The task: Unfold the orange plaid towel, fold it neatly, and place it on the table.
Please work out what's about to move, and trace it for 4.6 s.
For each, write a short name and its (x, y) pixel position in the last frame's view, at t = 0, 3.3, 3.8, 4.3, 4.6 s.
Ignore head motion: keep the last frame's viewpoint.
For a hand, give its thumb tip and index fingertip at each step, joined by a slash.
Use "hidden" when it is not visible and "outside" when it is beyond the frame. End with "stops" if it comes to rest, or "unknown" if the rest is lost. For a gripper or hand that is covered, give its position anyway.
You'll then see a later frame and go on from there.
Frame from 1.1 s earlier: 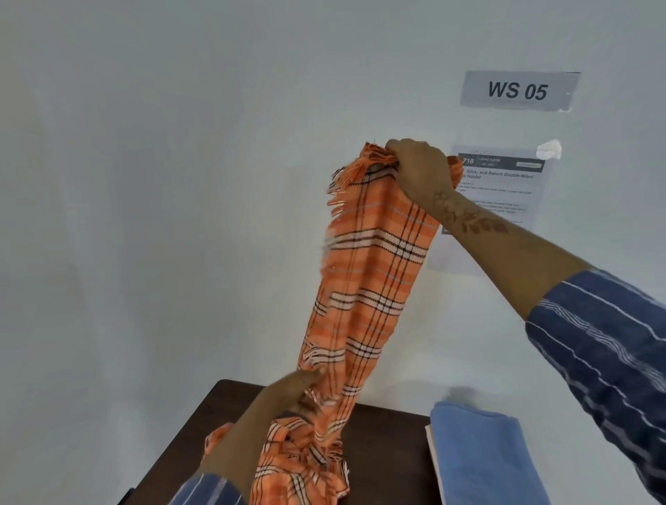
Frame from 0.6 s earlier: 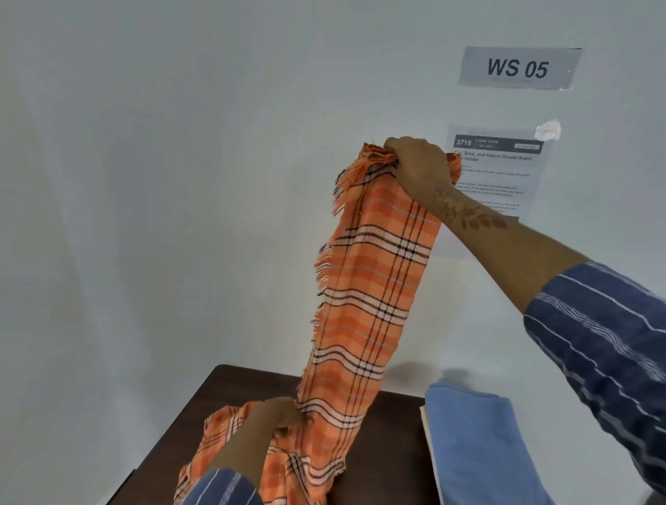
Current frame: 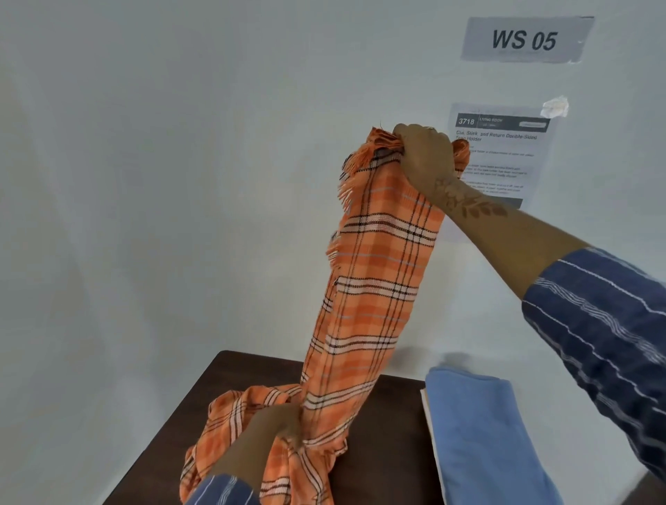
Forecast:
orange plaid towel: (366, 302) hidden hidden (313, 444) (311, 454)

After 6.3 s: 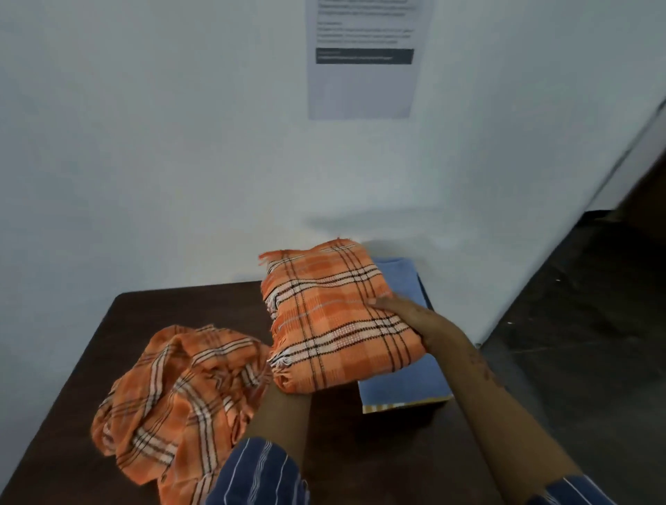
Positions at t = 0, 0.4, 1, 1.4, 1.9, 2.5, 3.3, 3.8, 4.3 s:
orange plaid towel: (333, 315) (394, 301) (396, 323) (399, 319) (388, 320) stops
orange plaid towel: (179, 406) (179, 406) (179, 406) (179, 406) (179, 406) (179, 406) (206, 399) (205, 387) (205, 386)
right hand: (366, 300)/(360, 298) (423, 313)/(424, 300) (427, 315)/(429, 316) (428, 303)/(431, 280) (391, 300)/(393, 285) (355, 250)/(358, 237) (222, 406)/(250, 388) (204, 351)/(212, 347) (195, 374)/(198, 371)

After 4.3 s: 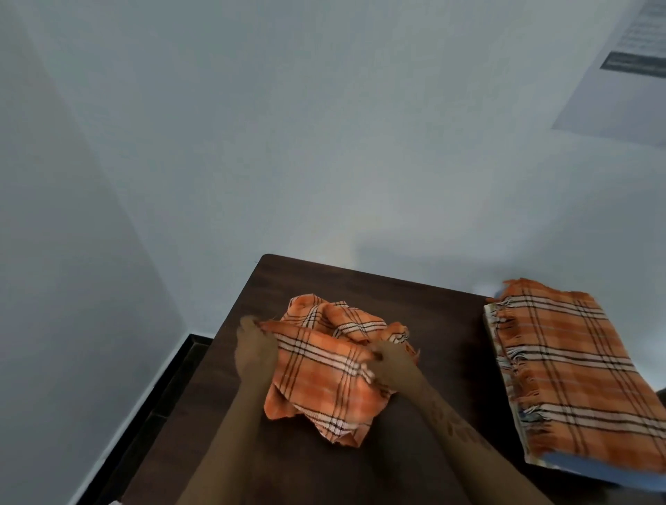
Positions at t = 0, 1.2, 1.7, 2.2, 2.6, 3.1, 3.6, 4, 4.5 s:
orange plaid towel: (331, 367) (333, 373) (347, 351) (345, 364) (389, 340) (401, 365) (431, 356) (444, 360) (424, 323)
left hand: (266, 328)/(259, 320) (324, 315)/(314, 327) (306, 345)/(305, 350) (348, 320)/(325, 324) (324, 328)/(312, 326) (429, 272)/(421, 266) (374, 307)/(353, 302) (437, 233)/(443, 231) (309, 305)/(316, 310)
right hand: (367, 359)/(365, 356) (335, 333)/(337, 300) (419, 263)/(420, 271) (365, 322)/(383, 325) (502, 240)/(505, 242) (418, 295)/(421, 281) (532, 227)/(569, 226) (463, 260)/(452, 223) (478, 186)/(502, 192)

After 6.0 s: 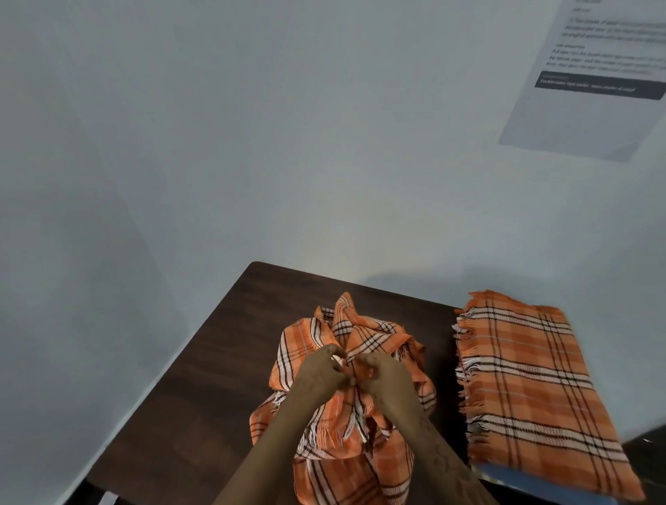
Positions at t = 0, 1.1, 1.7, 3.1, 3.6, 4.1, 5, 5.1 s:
orange plaid towel: (343, 401) (382, 339) (394, 263) (361, 314) (355, 339) (351, 340) (358, 327) (361, 334)
left hand: (347, 380)/(346, 358) (410, 242)/(400, 233) (381, 149)/(358, 151) (351, 290)/(345, 292) (303, 270)/(305, 286) (290, 324)/(295, 294) (216, 358)/(213, 366) (208, 367)/(209, 376)
right hand: (363, 375)/(354, 354) (436, 206)/(376, 182) (443, 15)/(392, 40) (394, 99)/(365, 110) (320, 257)/(319, 232) (331, 252)/(322, 247) unknown

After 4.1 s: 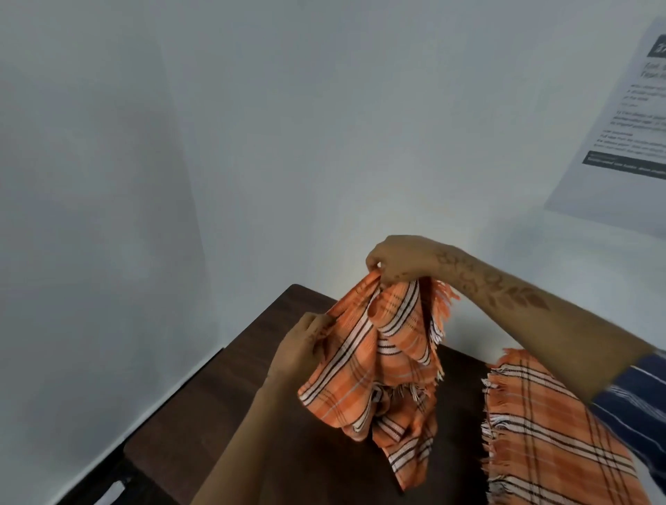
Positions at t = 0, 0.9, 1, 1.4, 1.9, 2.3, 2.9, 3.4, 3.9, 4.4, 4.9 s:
orange plaid towel: (383, 364) (387, 359) (389, 367) (385, 364) (380, 359) (367, 384) (373, 358) (375, 389) (382, 388) (388, 374) (370, 251)
left hand: (328, 341)/(336, 314) (255, 361)/(250, 369) (246, 369)/(244, 378) unknown

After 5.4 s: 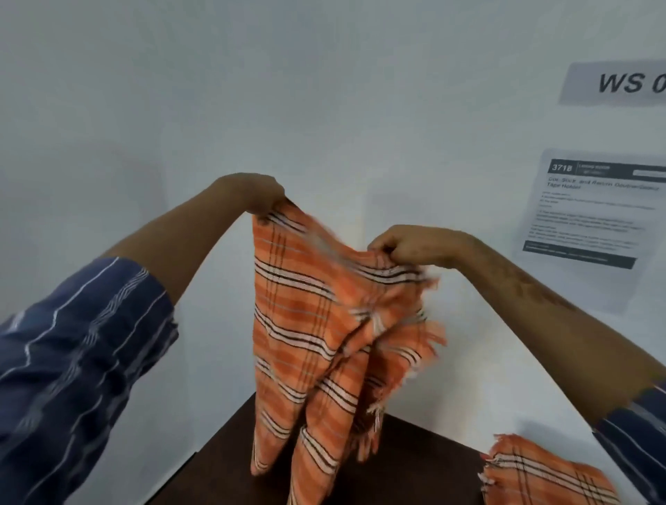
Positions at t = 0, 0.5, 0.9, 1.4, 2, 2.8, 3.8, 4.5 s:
orange plaid towel: (331, 344) (339, 364) (340, 337) (332, 343) (411, 387) (382, 387) (367, 351) (362, 372)
left hand: (257, 222)/(269, 214) (264, 226)/(270, 216) (259, 211)/(260, 203) (265, 219)/(270, 210) (328, 310)/(326, 322) (293, 281)/(303, 290) (302, 215)/(287, 227) (278, 231)/(280, 225)
right hand: (402, 259)/(380, 266) (419, 241)/(397, 250) (413, 228)/(396, 226) (402, 270)/(415, 268) (446, 231)/(429, 231) (446, 243)/(435, 240) (464, 227)/(455, 233) (421, 274)/(424, 259)

